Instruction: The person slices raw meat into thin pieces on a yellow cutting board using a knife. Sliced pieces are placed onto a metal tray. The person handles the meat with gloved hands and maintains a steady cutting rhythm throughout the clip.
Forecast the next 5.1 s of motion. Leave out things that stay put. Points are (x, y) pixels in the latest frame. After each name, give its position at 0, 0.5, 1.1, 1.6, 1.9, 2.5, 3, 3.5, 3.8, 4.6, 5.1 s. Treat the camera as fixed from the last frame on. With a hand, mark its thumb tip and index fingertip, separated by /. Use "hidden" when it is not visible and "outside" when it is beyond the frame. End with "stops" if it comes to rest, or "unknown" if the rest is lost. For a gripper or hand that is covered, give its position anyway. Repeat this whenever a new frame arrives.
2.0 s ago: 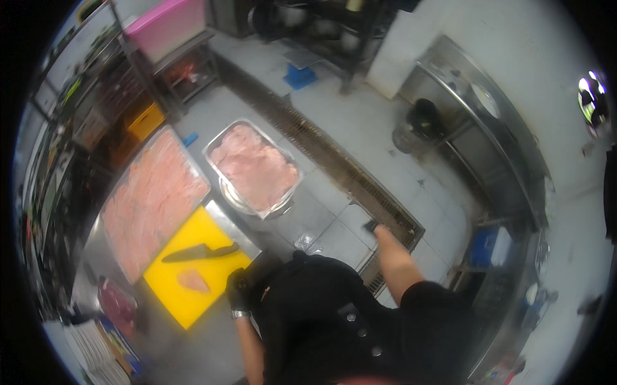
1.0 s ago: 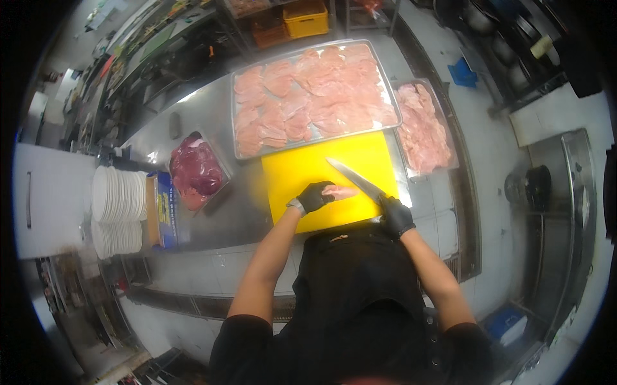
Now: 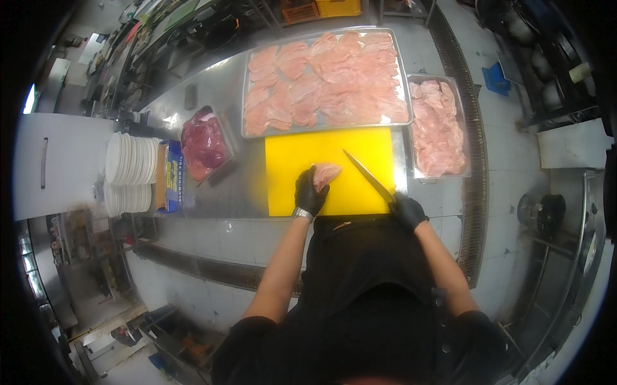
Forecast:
large chef's knife: (373, 181) (370, 178) (369, 179) (365, 184) (370, 183) (367, 182) (375, 178) (371, 193) (368, 190) (370, 199) (374, 207)
piece of raw chicken breast: (326, 174) (327, 174) (334, 180) (326, 181) (330, 182) (324, 175) (336, 185) (332, 188) (333, 187) (344, 190) (345, 195)
left hand: (325, 182)/(315, 170) (331, 179)/(322, 174) (329, 181)/(330, 177) (316, 180)/(319, 176) (323, 186)/(323, 180) (324, 182)/(322, 169) (326, 188)/(328, 185) (326, 184)/(328, 179) (327, 184)/(329, 182) (344, 192)/(335, 189) (353, 188)/(349, 170)
right hand: (392, 204)/(396, 200) (388, 199)/(392, 196) (386, 200)/(390, 198) (386, 199)/(388, 198) (391, 200)/(392, 197) (387, 204)/(386, 195) (399, 197)/(399, 193) (401, 199)/(405, 195) (392, 195)/(398, 191) (379, 229)/(380, 226) (375, 234)/(378, 227)

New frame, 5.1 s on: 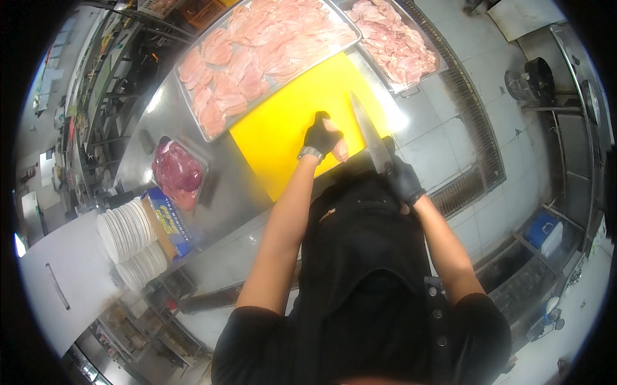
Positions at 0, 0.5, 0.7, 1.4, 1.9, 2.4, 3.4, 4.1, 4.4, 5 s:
large chef's knife: (372, 137) (363, 125) (364, 126) (329, 135) (326, 147) (325, 141) (320, 140) (315, 136) (327, 142) (316, 135)
piece of raw chicken breast: (336, 141) (319, 130) (319, 129) (309, 137) stops
left hand: (340, 130)/(327, 115) (329, 131)/(315, 126) (316, 132)/(308, 128) (301, 134)/(296, 134) (301, 136)/(296, 140) (307, 143)/(303, 140) (304, 141)/(296, 142) (307, 138)/(299, 142) (307, 139)/(300, 143) (320, 139)/(306, 145)
right hand: (387, 164)/(387, 156) (390, 145)/(394, 143) (394, 141)/(396, 139) (354, 151)/(360, 147) (347, 165)/(353, 165) (353, 159)/(358, 155) (351, 152)/(357, 151) (344, 149)/(346, 144) (357, 157)/(361, 152) (346, 147)/(349, 144)

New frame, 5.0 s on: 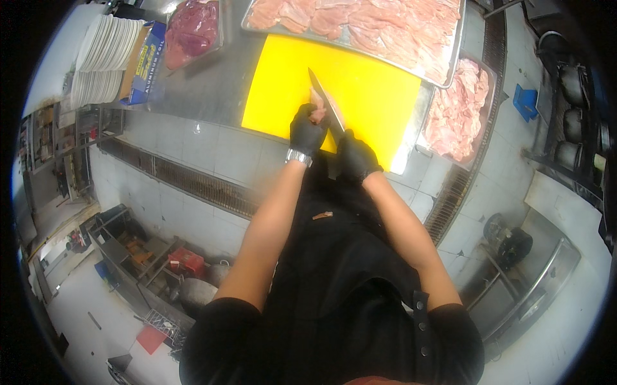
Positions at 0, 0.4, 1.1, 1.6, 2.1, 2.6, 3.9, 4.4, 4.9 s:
large chef's knife: (330, 109) (330, 104) (345, 136) (342, 151) (338, 146) (339, 147) (324, 115) (329, 127) (362, 187)
left hand: (330, 116)/(314, 107) (346, 119)/(319, 99) (349, 118)/(319, 99) (334, 107)/(316, 102) (319, 116)/(312, 106) (313, 119)/(309, 111) (314, 123)/(311, 99) (312, 123)/(310, 98) (315, 139)/(320, 121)
right hand: (342, 142)/(346, 141) (344, 142)/(348, 142) (353, 157)/(357, 155) (353, 175)/(356, 171) (342, 182)/(351, 178) (350, 185)/(354, 179) (333, 142)/(339, 138) (336, 162)/(344, 159) (366, 221)/(382, 216)

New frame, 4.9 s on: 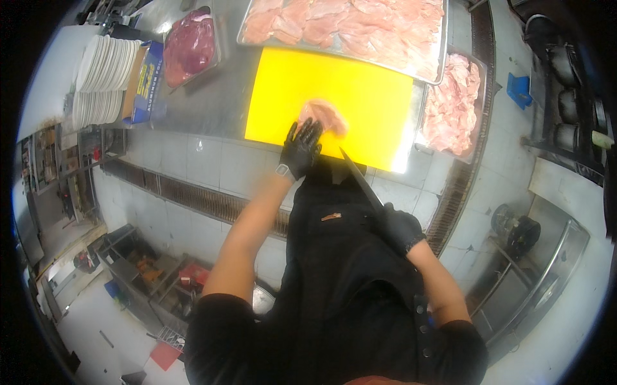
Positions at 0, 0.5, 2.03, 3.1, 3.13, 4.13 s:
large chef's knife: (365, 188) (390, 186) (399, 168) (370, 172) (369, 172) (358, 185)
piece of raw chicken breast: (323, 118) (322, 116) (336, 116) (323, 123) (323, 124) (329, 116)
left hand: (317, 146)/(320, 128) (322, 147)/(323, 140) (333, 101)/(324, 97) (328, 109)/(328, 108) (329, 111)/(329, 108) (331, 92)/(324, 84)
right hand: (372, 220)/(388, 214) (401, 222)/(407, 219) (410, 198)/(414, 195) (370, 206)/(374, 203) (369, 206)/(372, 204) (353, 220)/(362, 205)

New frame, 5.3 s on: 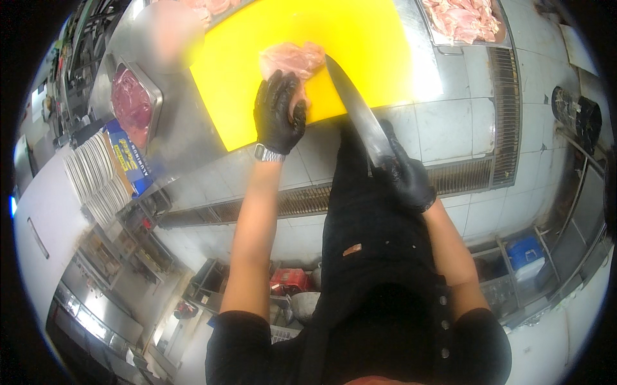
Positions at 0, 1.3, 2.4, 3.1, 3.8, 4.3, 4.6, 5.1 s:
large chef's knife: (364, 117) (335, 88) (313, 102) (320, 112) (316, 98) (321, 107) (318, 101) (318, 97)
left hand: (304, 97)/(302, 79) (300, 92)/(282, 70) (286, 90)/(270, 68) (285, 87)/(270, 67) (290, 85)/(269, 66) (290, 82)/(267, 65) (293, 82)/(268, 64) (295, 82)/(269, 64)
right hand: (388, 163)/(388, 134) (371, 110)/(353, 83) (348, 138)/(336, 107) (356, 152)/(346, 119) (354, 137)/(338, 102) (356, 143)/(341, 109) (356, 139)/(340, 106) (351, 133)/(337, 101)

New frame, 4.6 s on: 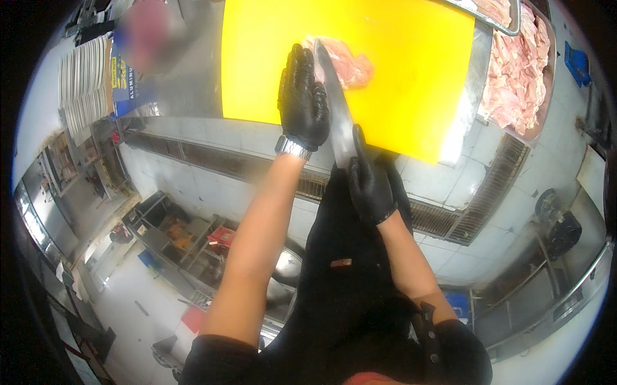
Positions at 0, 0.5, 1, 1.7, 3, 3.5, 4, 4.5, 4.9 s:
large chef's knife: (338, 111) (340, 107) (341, 102) (339, 95) (337, 114) (338, 126) (337, 121) (340, 128) (339, 129)
piece of raw chicken breast: (340, 65) (340, 65) (341, 64) (341, 65) (334, 68) (331, 67) stops
right hand: (355, 164)/(357, 127) (353, 157)/(357, 120) (350, 154)/(355, 119) (347, 146)/(351, 112) (346, 148)/(347, 114) (349, 158)/(349, 125) (351, 158)/(349, 126) (354, 165)/(350, 133) (354, 165)/(352, 134)

